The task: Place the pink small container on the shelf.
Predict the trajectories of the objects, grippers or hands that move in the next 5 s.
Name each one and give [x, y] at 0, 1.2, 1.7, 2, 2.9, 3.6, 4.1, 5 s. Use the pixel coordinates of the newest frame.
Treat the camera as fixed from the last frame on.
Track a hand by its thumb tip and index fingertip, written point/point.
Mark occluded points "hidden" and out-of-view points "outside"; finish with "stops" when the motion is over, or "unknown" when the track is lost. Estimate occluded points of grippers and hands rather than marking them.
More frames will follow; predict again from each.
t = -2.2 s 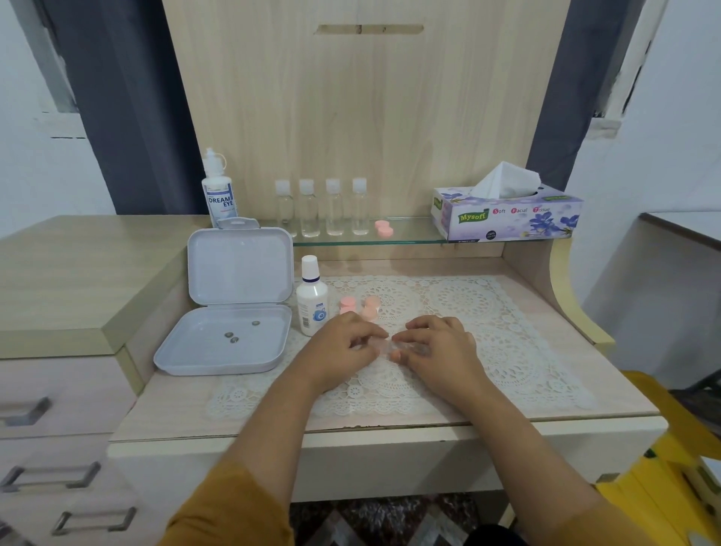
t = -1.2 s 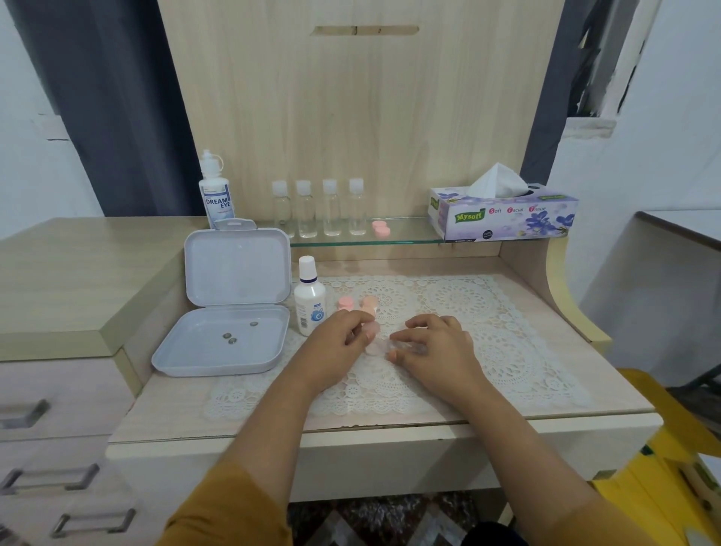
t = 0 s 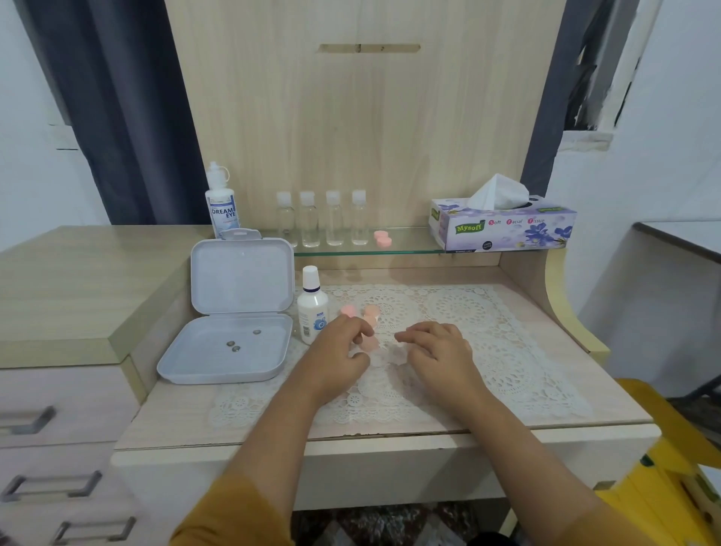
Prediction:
clear contact lens case base: [388, 356] [387, 356] [387, 355] [387, 355] [376, 346] [345, 341] [287, 334] [249, 336]
pink lens case cap: [368, 343] [400, 339] stops
left hand: [362, 353]/[375, 334] [344, 352]/[369, 324] [384, 363]/[379, 346] [383, 359]/[381, 347] [380, 350]/[377, 345] [347, 348]/[342, 340] [285, 341]/[278, 342] [229, 361]/[237, 338]
right hand: [414, 344]/[393, 333] [425, 334]/[398, 328] [442, 325]/[439, 339] [442, 326]/[439, 341] [441, 329]/[434, 340] stops

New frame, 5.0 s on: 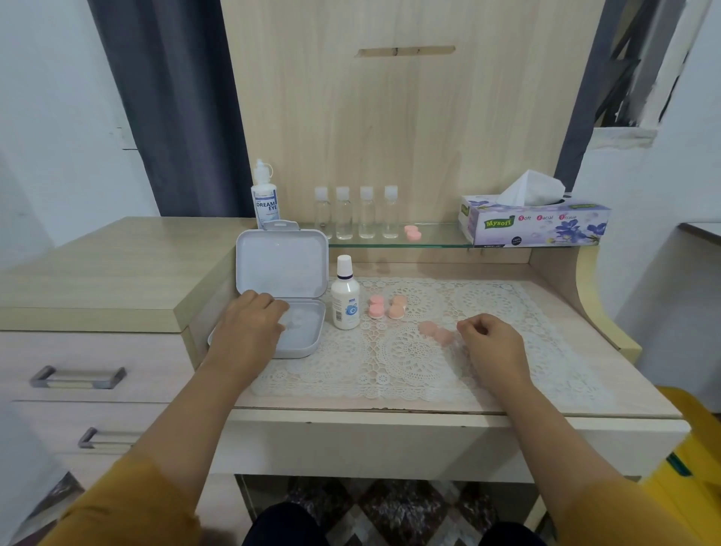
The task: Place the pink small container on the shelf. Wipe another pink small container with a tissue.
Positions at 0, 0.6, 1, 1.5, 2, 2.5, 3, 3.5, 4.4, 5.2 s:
clear contact lens case base: [287, 317] [290, 316] [286, 314] [285, 314] [277, 305] [403, 323] stops
white tissue: [532, 188] [532, 188] [532, 188] [532, 188] [532, 188] [532, 188] [532, 188] [538, 182] [518, 177] [490, 189]
left hand: [270, 338]/[277, 318] [271, 325]/[280, 316] [270, 320]/[278, 308] [271, 322]/[275, 307] [290, 293]/[278, 297] [407, 326]/[401, 316] [400, 325]/[395, 316] stops
right hand: [465, 321]/[458, 328] [465, 321]/[458, 330] [464, 321]/[458, 329] [465, 321]/[458, 329] [464, 320]/[457, 326] [470, 310]/[460, 326] [500, 231]/[494, 248] [502, 198]/[501, 214] [533, 169]/[529, 173] [496, 165]/[518, 141]

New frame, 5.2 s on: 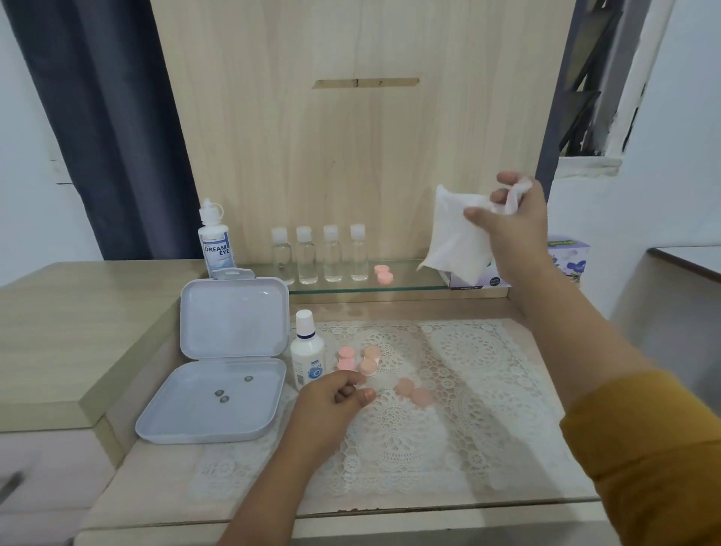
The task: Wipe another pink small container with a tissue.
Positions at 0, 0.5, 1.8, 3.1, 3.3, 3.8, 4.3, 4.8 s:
white tissue: [464, 233] [443, 353] [378, 385] [388, 394] [393, 399] [390, 398] [366, 388] [369, 389]
left hand: [371, 387]/[368, 378] [373, 389]/[371, 378] [359, 392]/[373, 388] [370, 395]/[374, 379] [369, 394]/[373, 377] [375, 405]/[379, 378] [369, 402]/[375, 393] [368, 402]/[370, 403]
right hand: [469, 206]/[492, 181] [440, 335]/[438, 315] [386, 394]/[384, 386] [391, 393]/[384, 391] [400, 403]/[385, 396] [402, 388]/[382, 388] [375, 376]/[369, 372] [357, 399]/[363, 386]

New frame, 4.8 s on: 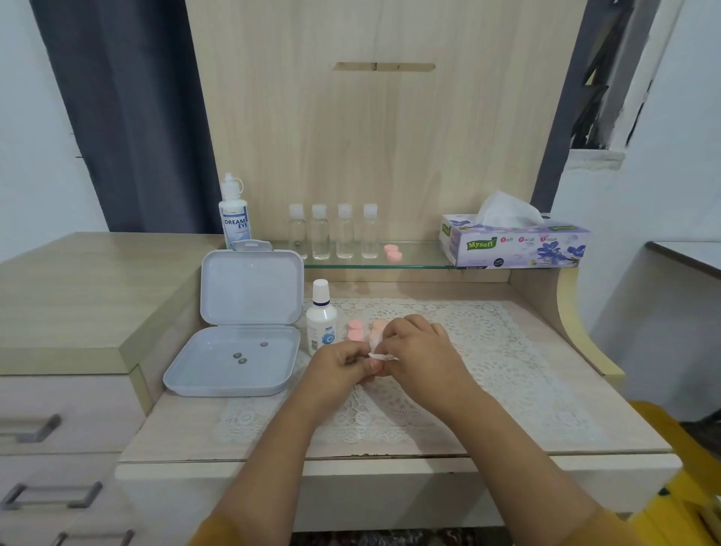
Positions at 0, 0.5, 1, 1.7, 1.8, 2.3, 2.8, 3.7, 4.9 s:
clear contact lens case base: [374, 353] [375, 354] [381, 353] [387, 358] [386, 358] [381, 350] [374, 351] [388, 360] [383, 356]
white tissue: [380, 352] [380, 354] [435, 328] [405, 368] [404, 368] [408, 378] [401, 375] [422, 322] [399, 360]
left hand: [378, 365]/[380, 366] [379, 366]/[388, 357] [376, 356]/[379, 344] [380, 361]/[385, 348] [380, 364]/[385, 349] [388, 368]/[388, 362] [368, 363]/[384, 365] [387, 365]/[384, 348] [377, 355]/[377, 348]
right hand: [368, 361]/[373, 352] [371, 358]/[366, 344] [426, 330]/[423, 322] [399, 360]/[396, 356] [400, 362]/[396, 357] [397, 354]/[403, 357] [391, 356]/[387, 358] [437, 315]/[430, 306] [395, 365]/[393, 364]

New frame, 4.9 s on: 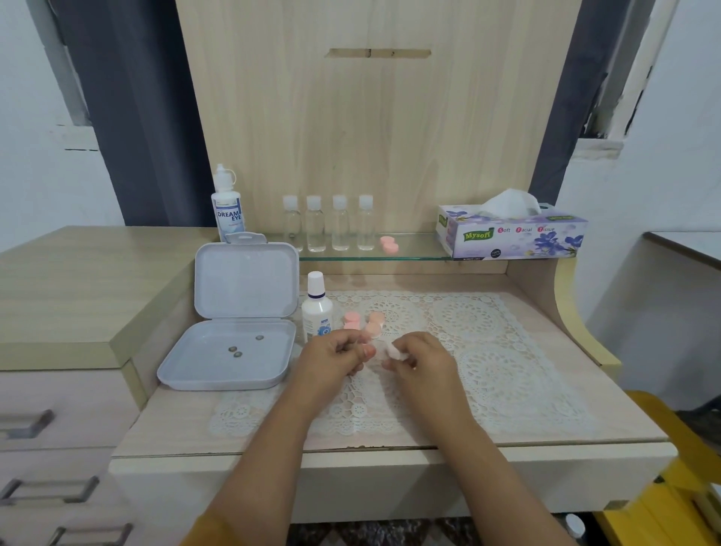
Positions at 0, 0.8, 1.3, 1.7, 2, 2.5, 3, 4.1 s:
white tissue: [395, 352] [383, 343] [384, 353] [386, 357] [385, 346] [401, 354] [403, 354] [373, 348]
left hand: [373, 347]/[373, 340] [370, 343]/[372, 339] [369, 350]/[372, 347] [372, 347]/[375, 332] [367, 354]/[373, 339] [379, 366]/[384, 352] [378, 372]/[387, 333] [363, 352]/[360, 338]
right hand: [391, 357]/[390, 356] [387, 353]/[382, 338] [383, 362]/[384, 366] [384, 364]/[387, 361] [394, 346]/[387, 337] [406, 357]/[393, 363] [397, 351]/[398, 371] [376, 365]/[373, 352]

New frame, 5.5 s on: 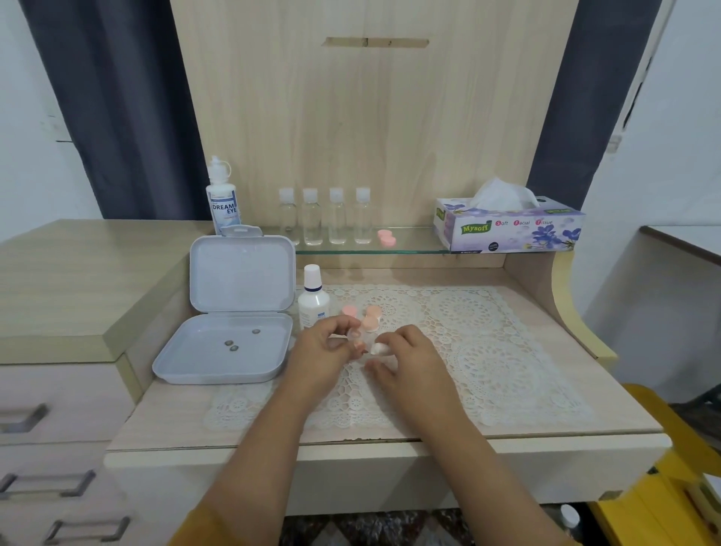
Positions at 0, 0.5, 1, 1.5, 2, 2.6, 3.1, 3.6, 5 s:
clear contact lens case base: [359, 340] [363, 341] [359, 338] [359, 337] [357, 340] [365, 349] [371, 342] [377, 347] [368, 342]
white tissue: [379, 349] [387, 354] [420, 338] [403, 342] [394, 359] [383, 361] [391, 355] [399, 348] [370, 339]
left hand: [359, 345]/[362, 327] [362, 346]/[366, 330] [362, 340]/[364, 328] [363, 340]/[364, 327] [358, 341]/[362, 328] [364, 348]/[367, 333] [360, 337]/[363, 323] [378, 356]/[368, 347] [375, 356]/[373, 338]
right hand: [370, 358]/[375, 344] [372, 357]/[380, 353] [409, 325]/[404, 310] [403, 337]/[393, 315] [379, 353]/[374, 340] [375, 363]/[379, 352] [394, 354]/[382, 337] [394, 341]/[393, 346] [379, 350]/[371, 342]

